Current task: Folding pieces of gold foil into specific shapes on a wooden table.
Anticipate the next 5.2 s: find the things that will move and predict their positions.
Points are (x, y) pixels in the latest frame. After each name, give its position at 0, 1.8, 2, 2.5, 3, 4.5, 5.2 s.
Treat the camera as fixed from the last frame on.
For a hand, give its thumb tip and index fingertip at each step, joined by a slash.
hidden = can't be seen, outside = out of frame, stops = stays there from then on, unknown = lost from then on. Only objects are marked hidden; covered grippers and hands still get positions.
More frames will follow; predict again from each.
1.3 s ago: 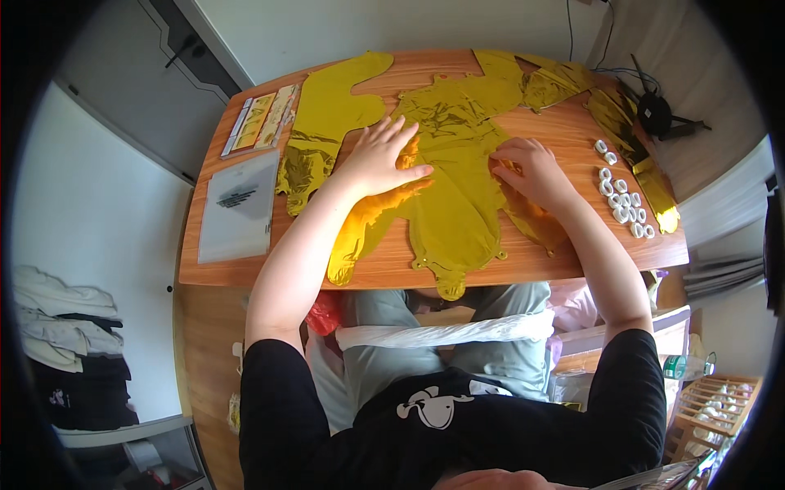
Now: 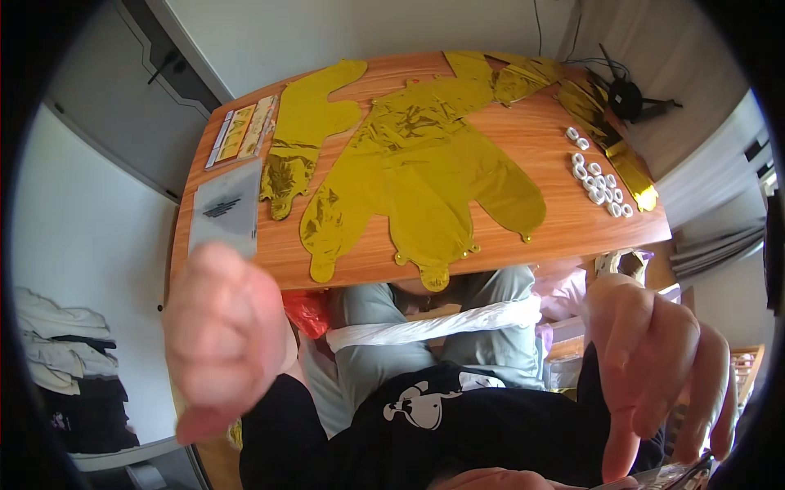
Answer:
left hand: (190, 445)/(251, 368) outside outside/(335, 487) unknown

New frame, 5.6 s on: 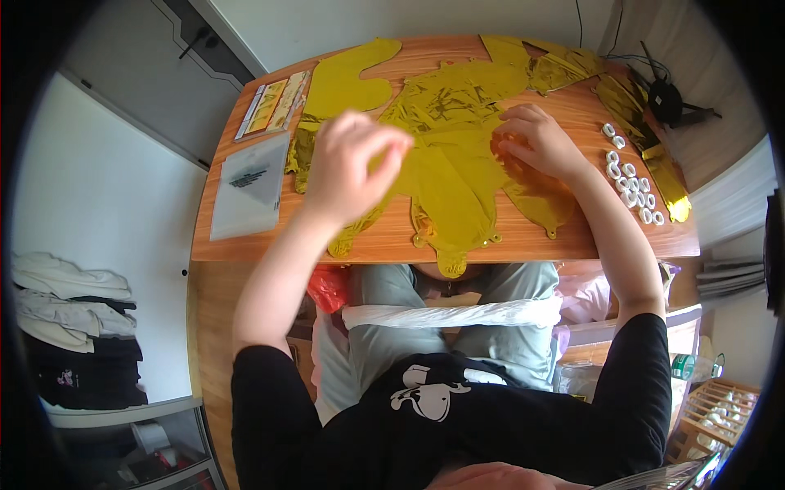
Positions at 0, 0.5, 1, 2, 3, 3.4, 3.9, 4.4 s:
left hand: (401, 149)/(400, 144) (424, 135)/(417, 105) (425, 139)/(416, 107) unknown
right hand: (508, 145)/(504, 133) (514, 156)/(504, 141) (514, 155)/(505, 142) (513, 156)/(504, 143) (498, 70)/(509, 78) (445, 65)/(459, 55) (469, 67)/(465, 61) (454, 82)/(455, 79)

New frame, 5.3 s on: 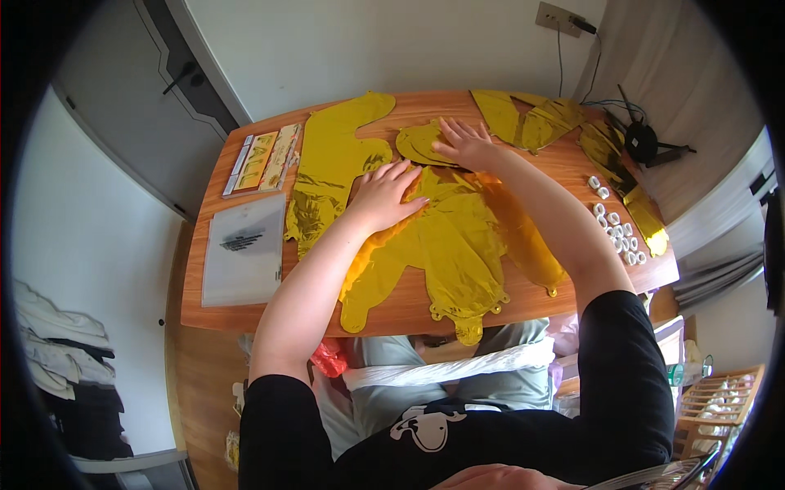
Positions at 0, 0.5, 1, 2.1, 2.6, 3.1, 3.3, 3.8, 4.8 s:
large gold foil balloon with several lobes: (445, 214) (453, 217) (452, 215) (443, 213) (438, 216) (439, 224) (438, 224) (431, 222) (419, 219)
left hand: (425, 202)/(416, 166) (427, 199)/(415, 166) (429, 200)/(418, 166) (427, 200)/(419, 166) (428, 200)/(417, 167) (425, 200)/(416, 164) (423, 200)/(415, 165) (395, 130)/(402, 124) (453, 152)/(451, 139)
right hand: (431, 147)/(444, 120) (546, 254)/(561, 224) (533, 243)/(534, 194) (461, 180)/(466, 161) (451, 192)/(462, 160) (444, 197)/(455, 156) (442, 198)/(454, 155) unknown

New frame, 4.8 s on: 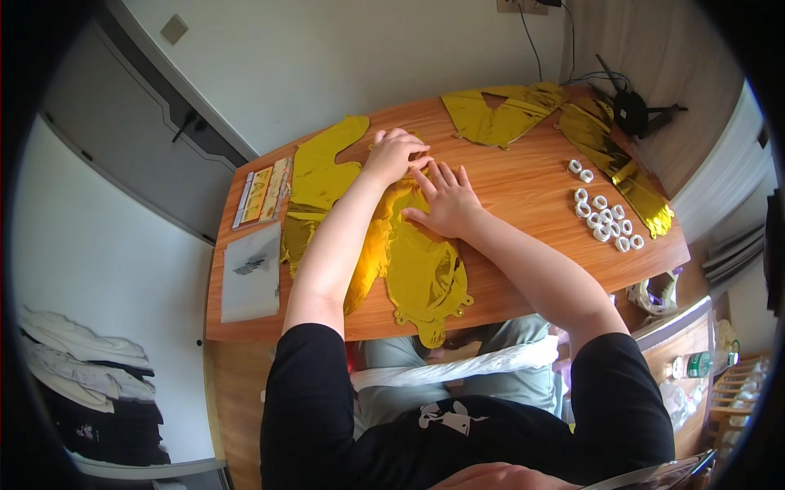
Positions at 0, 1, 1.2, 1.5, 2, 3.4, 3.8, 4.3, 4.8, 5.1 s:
large gold foil balloon with several lobes: (405, 230) (390, 216) (379, 215) (378, 216) (408, 246) (387, 226) (393, 242) (394, 239) (393, 243) (391, 230)
left hand: (428, 161)/(426, 148) (439, 255)/(441, 247) (441, 260)/(448, 243) (442, 269)/(453, 251) (397, 253)/(406, 240) (393, 282)/(420, 274) (403, 304)/(417, 293) (408, 301)/(425, 298) (389, 284)/(400, 280) (399, 285)/(404, 282)

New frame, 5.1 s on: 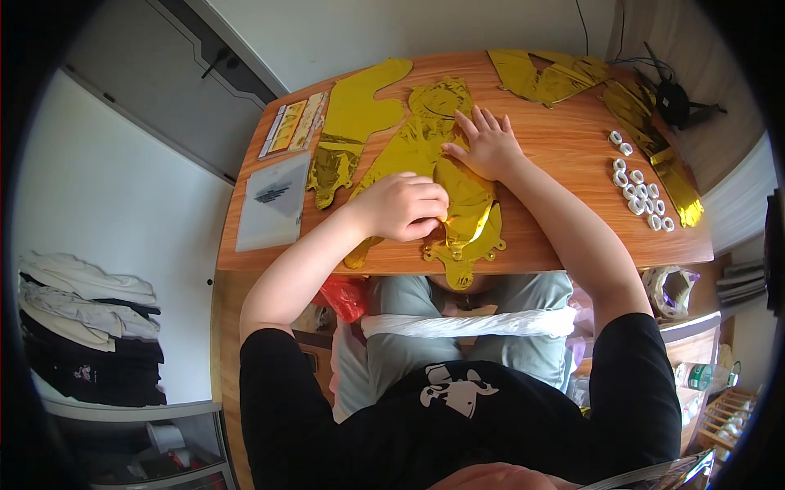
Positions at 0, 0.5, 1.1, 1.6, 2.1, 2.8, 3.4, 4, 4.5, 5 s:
large gold foil balloon with several lobes: (427, 167) (419, 167) (423, 156) (421, 166) (424, 164) (427, 173) (427, 165) (428, 158) (447, 182) (450, 183)
left hand: (430, 221)/(435, 218) (456, 212)/(464, 174) (428, 216)/(439, 219) (450, 227)/(453, 230) (457, 243)/(453, 235) (463, 208)/(482, 202) (452, 213)/(447, 189) (448, 214)/(451, 175) (446, 223)/(451, 161) (447, 221)/(444, 163)

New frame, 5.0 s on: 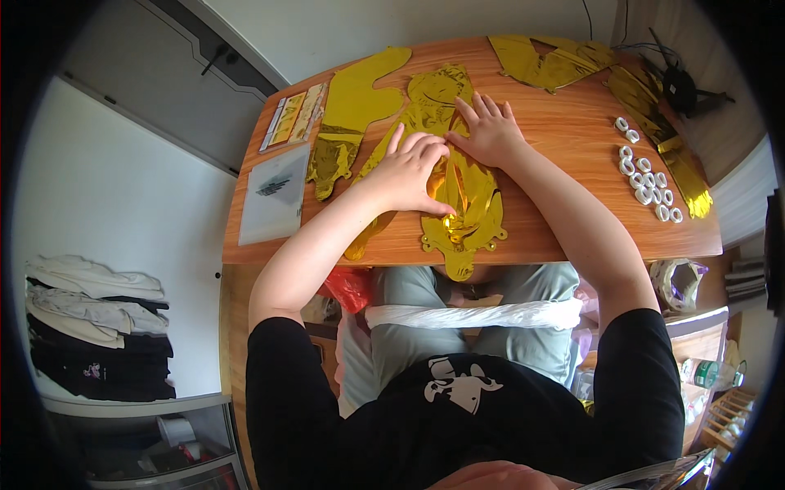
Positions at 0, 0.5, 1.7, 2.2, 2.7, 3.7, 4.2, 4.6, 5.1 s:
large gold foil balloon with several lobes: (451, 171) (460, 186) (457, 187) (461, 167) (467, 162) (470, 166) (454, 188) (436, 167) (440, 161)
left hand: (449, 210)/(444, 151) (442, 205)/(456, 179) (446, 212)/(453, 169) (459, 210)/(464, 132) (462, 211)/(471, 128) (458, 217)/(481, 136) (439, 238)/(470, 160) (516, 429)/(549, 389) (579, 375)/(611, 322)

